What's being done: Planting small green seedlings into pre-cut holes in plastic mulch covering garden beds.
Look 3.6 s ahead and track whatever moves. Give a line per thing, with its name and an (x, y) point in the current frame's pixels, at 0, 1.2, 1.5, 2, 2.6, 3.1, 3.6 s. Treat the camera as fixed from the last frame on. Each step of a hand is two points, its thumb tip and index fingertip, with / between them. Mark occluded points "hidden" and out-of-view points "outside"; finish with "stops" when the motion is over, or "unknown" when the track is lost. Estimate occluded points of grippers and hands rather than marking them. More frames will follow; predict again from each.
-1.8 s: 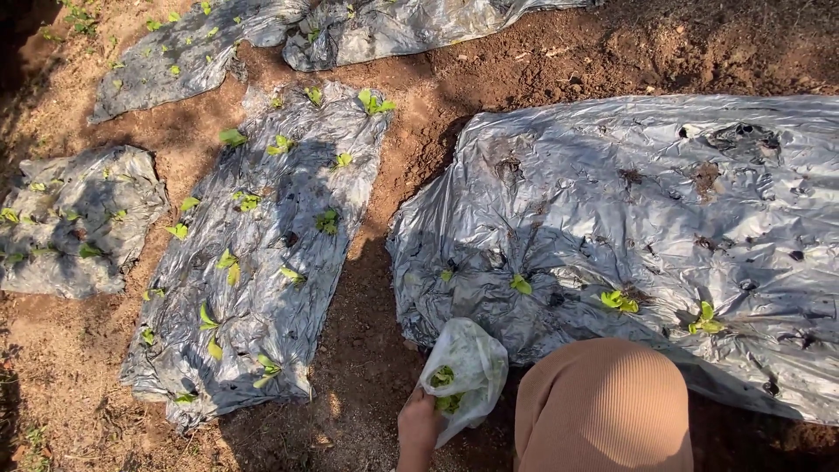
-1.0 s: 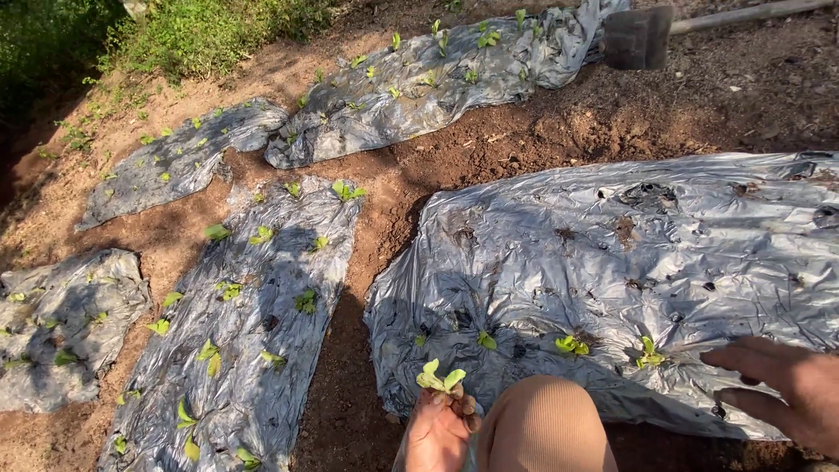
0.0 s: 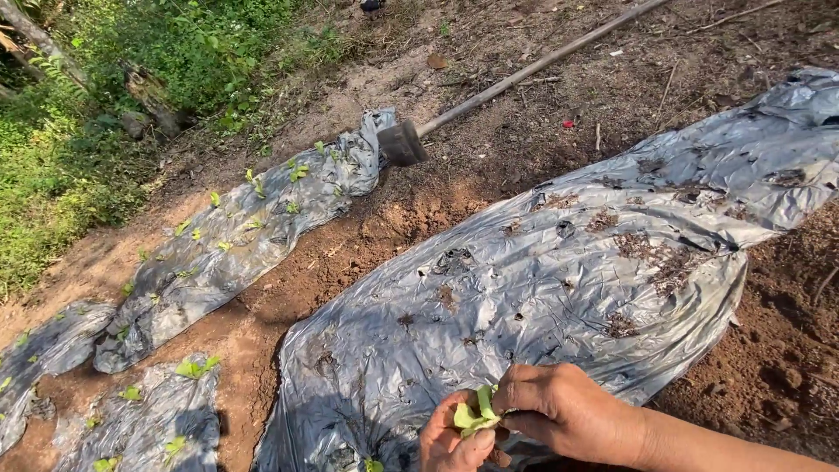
small green seedling: (477, 414) (510, 396) (532, 373) (542, 377) (546, 389) stops
left hand: (487, 427)/(481, 396) (523, 402)/(512, 398) (539, 380)/(533, 378) (546, 387)/(546, 384) (546, 395)/(545, 385) stops
right hand: (497, 420)/(493, 415) (594, 385)/(573, 378) (583, 403)/(555, 379) (577, 405)/(559, 384) (578, 403)/(561, 383) (575, 403)/(557, 386) (574, 400)/(557, 377)

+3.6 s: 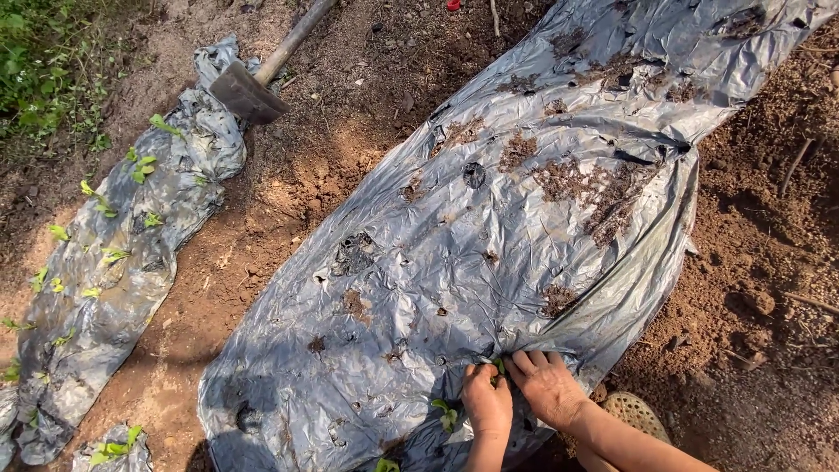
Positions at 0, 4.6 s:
small green seedling: (497, 368) (489, 411)
left hand: (498, 379)/(497, 373) outside

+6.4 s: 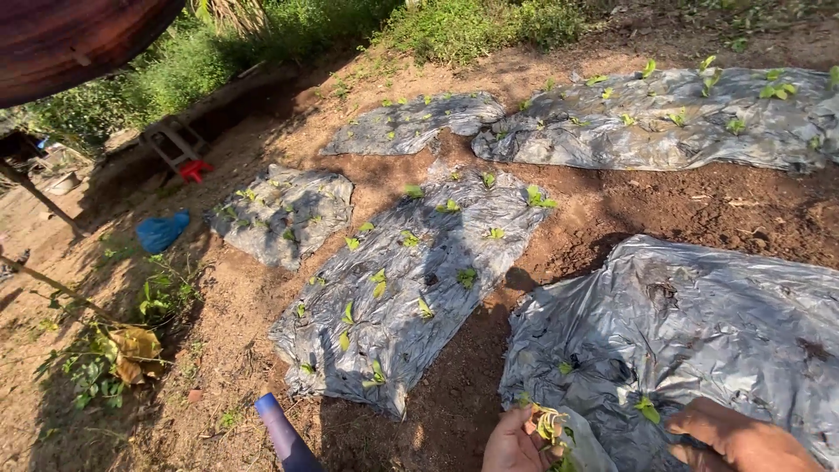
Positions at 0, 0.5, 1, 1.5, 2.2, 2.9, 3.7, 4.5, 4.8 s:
small green seedling: (541, 420) (561, 419) (565, 417) (668, 407) outside outside outside outside outside
left hand: (524, 403)/(531, 405) (547, 400)/(548, 393) (533, 399)/(554, 402) (632, 445)/(652, 440) outside outside outside outside outside
right hand: (674, 447)/(664, 425) (585, 418)/(571, 391) (579, 413)/(580, 414) (686, 411)/(679, 409) outside outside outside outside outside

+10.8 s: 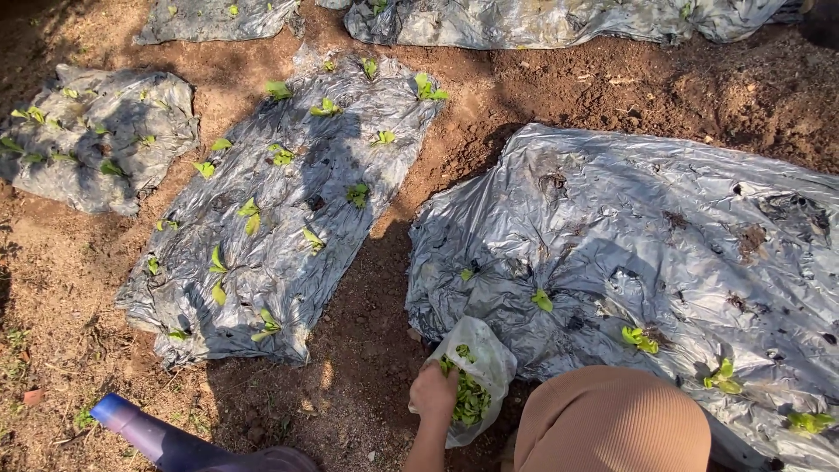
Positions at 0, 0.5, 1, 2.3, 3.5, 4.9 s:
small green seedling: hidden (431, 377) (459, 332) outside outside outside
left hand: (455, 370)/(441, 377) (424, 377)/(419, 387) (449, 335)/(448, 329) outside outside outside

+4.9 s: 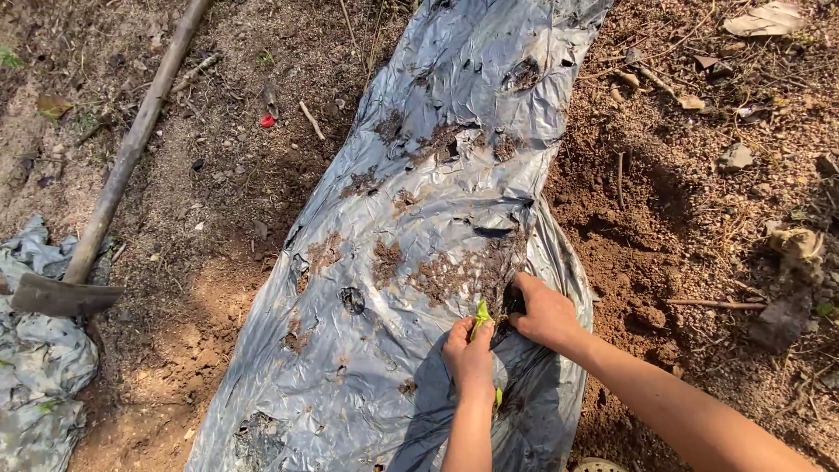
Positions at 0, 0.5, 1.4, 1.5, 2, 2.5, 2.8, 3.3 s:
small green seedling: (481, 316) (482, 315) (494, 316) (497, 316) (505, 316) (511, 316) stops
left hand: (486, 323)/(485, 323) (487, 323)/(486, 324) (499, 324)/(494, 327) (499, 326)/(497, 329) (503, 327)/(499, 322) (505, 329)/(503, 324) (512, 343)/(501, 313) (510, 350)/(508, 325)
right hand: (514, 320)/(516, 296) (526, 325)/(512, 310) (527, 331)/(515, 313) (526, 333)/(510, 314) (530, 334)/(515, 316) (528, 336)/(523, 323) (523, 338)/(522, 325) (533, 335)/(521, 307)

